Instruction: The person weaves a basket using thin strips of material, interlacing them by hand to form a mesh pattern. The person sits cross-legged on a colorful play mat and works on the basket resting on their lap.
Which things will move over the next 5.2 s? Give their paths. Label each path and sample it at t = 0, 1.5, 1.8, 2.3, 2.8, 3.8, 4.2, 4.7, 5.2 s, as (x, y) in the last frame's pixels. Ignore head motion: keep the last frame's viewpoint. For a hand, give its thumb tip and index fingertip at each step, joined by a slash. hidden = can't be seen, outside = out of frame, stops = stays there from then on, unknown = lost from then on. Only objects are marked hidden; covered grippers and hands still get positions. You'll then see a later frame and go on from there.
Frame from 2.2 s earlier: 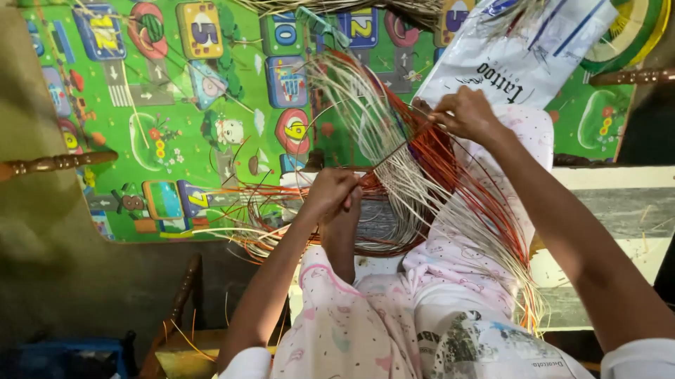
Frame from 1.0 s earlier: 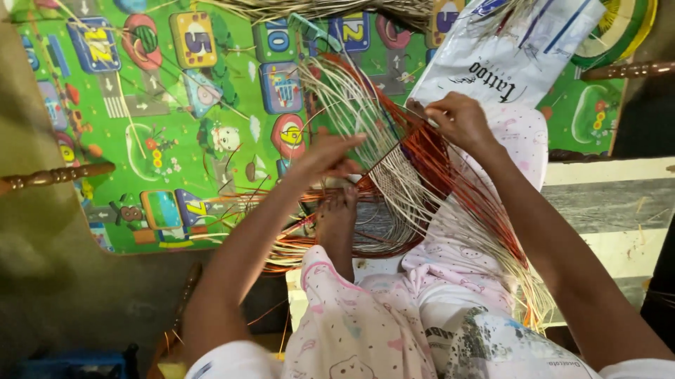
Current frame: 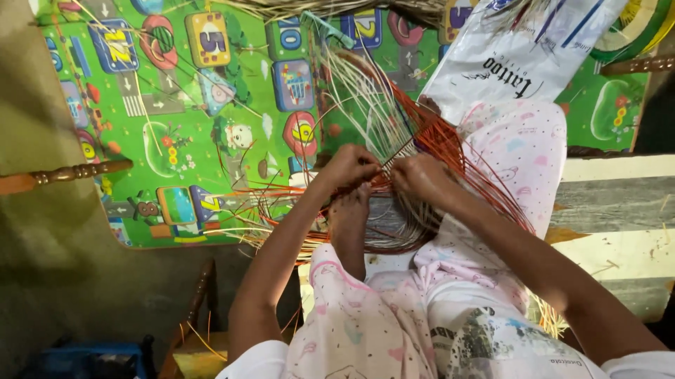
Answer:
left hand: (380, 170)/(383, 166) (382, 174)/(383, 168) (384, 168)/(385, 165) (379, 170)/(382, 158) (390, 163)/(388, 158) (395, 161)/(392, 159) (393, 163)/(391, 160) (377, 156)/(381, 149) (400, 160)/(392, 162)
right hand: (395, 179)/(396, 177) (384, 165)/(404, 172) (374, 166)/(397, 168) (376, 156)/(391, 144) (378, 157)/(391, 169) (384, 149)/(400, 144) (394, 151)/(400, 164) (375, 168)/(390, 157) (394, 149)/(408, 146)

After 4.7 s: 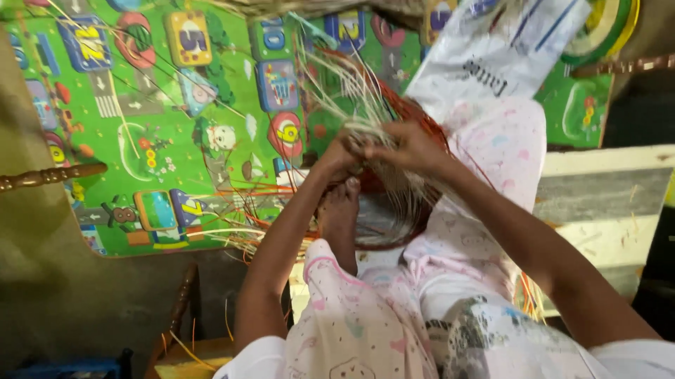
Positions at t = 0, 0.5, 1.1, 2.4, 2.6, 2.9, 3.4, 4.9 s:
left hand: (363, 151)/(367, 143) (386, 152)/(379, 154) (373, 140)/(368, 141) (389, 152)/(385, 142) (383, 146)/(379, 143) (390, 146)/(379, 145) (390, 147)/(386, 141) (382, 136)/(378, 138)
right hand: (363, 159)/(378, 148) (380, 142)/(394, 139) (366, 154)/(373, 146) (375, 150)/(393, 140) (359, 153)/(377, 152) (380, 133)/(381, 125) (390, 165)/(404, 157) (383, 133)/(389, 128)

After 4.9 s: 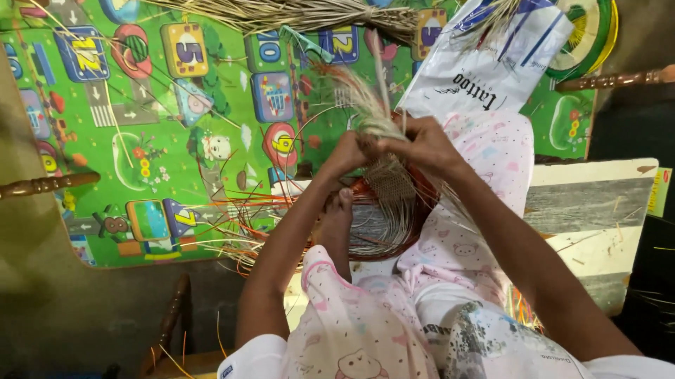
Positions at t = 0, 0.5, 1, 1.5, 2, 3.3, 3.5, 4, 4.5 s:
left hand: (376, 152)/(372, 154) (385, 160)/(382, 157) (387, 155)/(381, 150) (394, 167)/(378, 161) (392, 154)/(376, 160) (397, 153)/(378, 153) (394, 142)/(381, 143) (385, 154)/(388, 155) (395, 154)/(375, 157)
right hand: (377, 149)/(383, 144) (384, 157)/(392, 150) (379, 149)/(389, 132) (380, 155)/(392, 155) (377, 121)/(392, 135) (381, 144)/(393, 134) (381, 172)/(389, 158) (392, 131)/(401, 108) (410, 144)/(410, 143)

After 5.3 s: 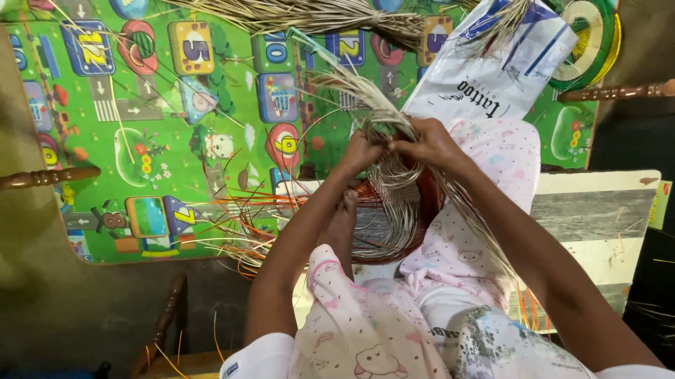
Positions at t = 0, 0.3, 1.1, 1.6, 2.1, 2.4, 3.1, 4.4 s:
left hand: (393, 139)/(382, 145) (407, 144)/(393, 153) (416, 157)/(404, 152) (405, 152)/(406, 149) (409, 145)/(400, 149) (409, 151)/(403, 148) (415, 139)/(398, 146) (411, 145)/(401, 141)
right hand: (385, 154)/(394, 147) (404, 164)/(417, 159) (394, 153)/(400, 145) (408, 162)/(423, 163) (397, 140)/(412, 142) (404, 147)/(422, 144) (400, 139)/(409, 138) (407, 136)/(409, 130)

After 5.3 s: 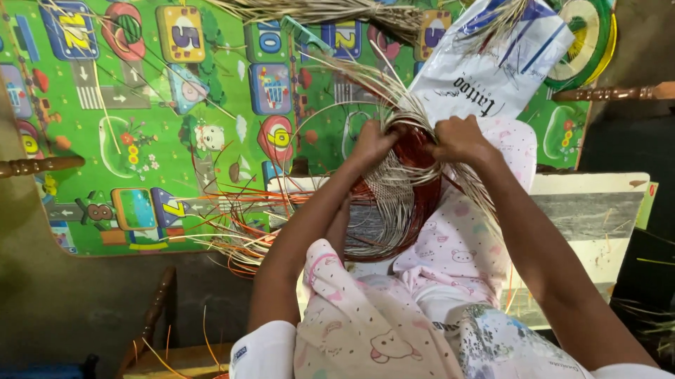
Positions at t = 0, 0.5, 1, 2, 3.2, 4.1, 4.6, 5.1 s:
left hand: (406, 135)/(398, 140) (414, 137)/(404, 141) (422, 148)/(406, 137) (410, 139)/(400, 137) (395, 79)/(398, 68) outside (397, 69)/(406, 59) (399, 117)/(394, 125)
right hand: (422, 153)/(441, 150) (409, 130)/(422, 124) (421, 133)/(435, 126) (416, 135)/(425, 140) (454, 151)/(472, 114) (548, 236)/(544, 223) (579, 279)/(589, 272) (414, 121)/(415, 133)

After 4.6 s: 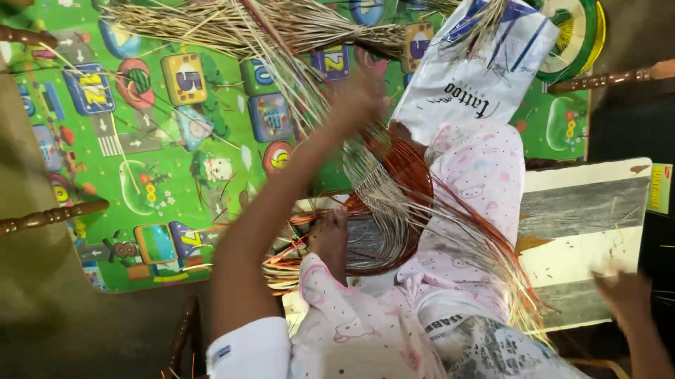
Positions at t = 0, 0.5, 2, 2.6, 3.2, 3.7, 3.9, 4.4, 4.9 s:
partly woven red and cream basket: (388, 192) (388, 187) (389, 188) (389, 187) (389, 189) (388, 191) (383, 195) (379, 199) (379, 202)
left hand: (372, 89)/(378, 79) (383, 131)/(380, 139) (382, 134)/(381, 134) (384, 134)/(375, 137) (383, 140)/(376, 131) (372, 174)/(376, 170) (335, 195)/(342, 200) (310, 179)/(309, 186) (354, 208)/(351, 208)
right hand: (591, 272)/(601, 264) (396, 134)/(399, 145) (395, 136)/(396, 143) (387, 119)/(398, 132) (386, 131)/(392, 142) (396, 119)/(395, 121) (392, 137)/(394, 135) (348, 183)/(348, 181) (355, 185)/(359, 184)

